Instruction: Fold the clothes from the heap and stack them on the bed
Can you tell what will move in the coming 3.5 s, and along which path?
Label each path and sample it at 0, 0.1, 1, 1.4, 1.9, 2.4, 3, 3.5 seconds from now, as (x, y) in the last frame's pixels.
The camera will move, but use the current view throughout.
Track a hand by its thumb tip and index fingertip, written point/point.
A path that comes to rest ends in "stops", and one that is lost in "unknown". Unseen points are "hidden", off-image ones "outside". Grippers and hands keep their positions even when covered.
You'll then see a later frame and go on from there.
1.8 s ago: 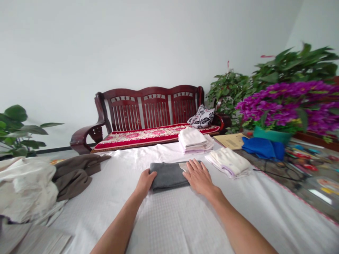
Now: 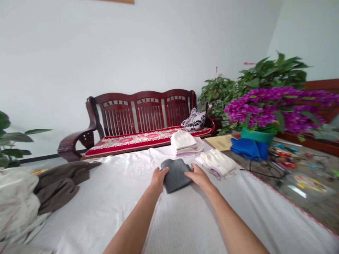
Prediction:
small folded grey garment: (175, 175) (176, 177) (162, 186) (159, 183) (157, 155) (155, 156) (158, 156) (158, 156)
left hand: (170, 166)/(165, 164) (172, 166)/(171, 167) (153, 172)/(154, 166) (139, 174)/(137, 170) (135, 177)/(132, 172) (137, 178)/(137, 175) (142, 187)/(146, 179) (140, 213)/(141, 196)

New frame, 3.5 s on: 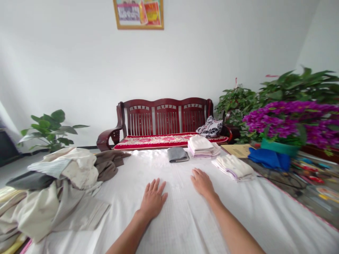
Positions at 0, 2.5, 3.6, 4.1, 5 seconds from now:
grey trousers with cream lace cuffs: (32, 181) (30, 157) (153, 186) (171, 182) (205, 159)
cream and pale blue garment: (68, 166) (68, 166) (122, 171) (126, 179) (69, 177)
left hand: (165, 193)/(165, 182) (40, 153)/(27, 157) (134, 187)/(137, 170) (139, 174)/(139, 164) (78, 161)/(69, 164)
right hand: (193, 176)/(192, 170) (195, 177)/(191, 175) (184, 174)/(182, 170) (195, 166)/(192, 165) (223, 142)/(218, 137)

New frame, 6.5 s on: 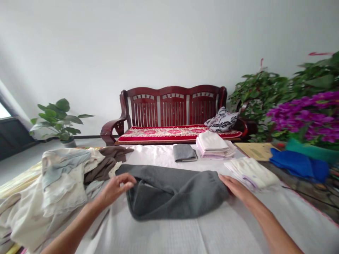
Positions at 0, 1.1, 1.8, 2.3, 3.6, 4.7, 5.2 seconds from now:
grey trousers with cream lace cuffs: (175, 192) (177, 197) (181, 195) (179, 193) (183, 199) (185, 194) (184, 171)
left hand: (132, 183)/(135, 181) (126, 169)/(122, 163) (142, 181)/(145, 170) (114, 227)/(122, 217) (188, 184)/(184, 172) (181, 184)/(179, 177) (154, 168)/(151, 170)
right hand: (218, 173)/(216, 179) (221, 172)/(223, 170) (199, 187)/(195, 173) (234, 207)/(223, 203) (223, 182)/(225, 172) (226, 165)/(227, 162) (235, 145)/(238, 142)

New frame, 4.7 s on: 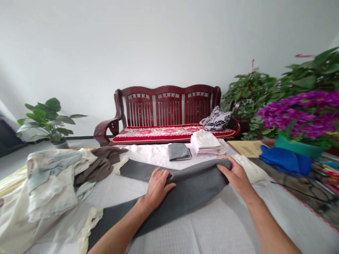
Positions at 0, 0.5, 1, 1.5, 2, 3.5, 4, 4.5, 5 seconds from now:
grey trousers with cream lace cuffs: (177, 192) (176, 170) (175, 177) (171, 189) (170, 190) (173, 189) stops
left hand: (174, 183)/(172, 176) (146, 167)/(144, 170) (125, 191)/(127, 188) (121, 173)/(118, 175) (117, 182)/(118, 184) (168, 188)/(173, 187) (170, 200)/(172, 183) (139, 196)/(139, 182) (125, 189)/(128, 176)
right hand: (217, 163)/(218, 160) (225, 143)/(228, 140) (226, 153)/(226, 151) (219, 170)/(216, 168) (183, 169)/(183, 166) (205, 167)/(202, 161) (200, 181)/(204, 170) (208, 181)/(210, 170) (208, 181)/(209, 170)

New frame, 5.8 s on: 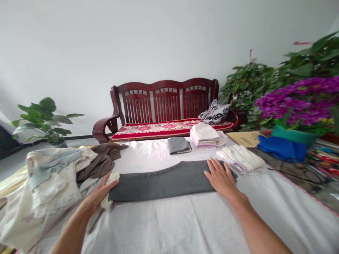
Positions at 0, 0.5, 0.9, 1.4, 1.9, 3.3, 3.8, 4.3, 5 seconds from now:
grey trousers with cream lace cuffs: (168, 181) (167, 180) (176, 179) (188, 177) (191, 177) (190, 179) (192, 176) (176, 178) (174, 178)
left hand: (119, 178)/(116, 172) (118, 172)/(118, 165) (136, 156)/(129, 148) (153, 161)/(153, 156) (174, 187)/(174, 170) (191, 195)/(188, 173) (195, 201)/(192, 176) (193, 204)/(189, 183) (157, 169)/(158, 166)
right hand: (207, 171)/(207, 160) (167, 188)/(165, 174) (171, 182)/(167, 174) (187, 161)/(175, 165) (181, 173)/(182, 162) (226, 165)/(230, 169) (222, 162)/(222, 163) (188, 162)/(182, 156) (180, 174)/(175, 163)

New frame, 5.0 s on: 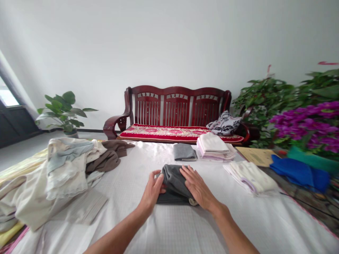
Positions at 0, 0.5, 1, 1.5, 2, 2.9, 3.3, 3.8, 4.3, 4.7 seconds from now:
grey trousers with cream lace cuffs: (176, 185) (173, 184) (176, 178) (181, 175) (176, 174) (187, 147) (191, 147) (188, 147) stops
left hand: (161, 173)/(162, 170) (162, 183)/(155, 168) (172, 169)/(170, 171) (167, 165)/(168, 163) (162, 164)/(164, 164) (181, 145)/(174, 141) (189, 145)/(188, 139) (191, 149)/(191, 142) (152, 179)/(153, 170) (151, 179)/(153, 171)
right hand: (184, 181)/(179, 169) (171, 193)/(167, 178) (175, 194)/(173, 171) unknown

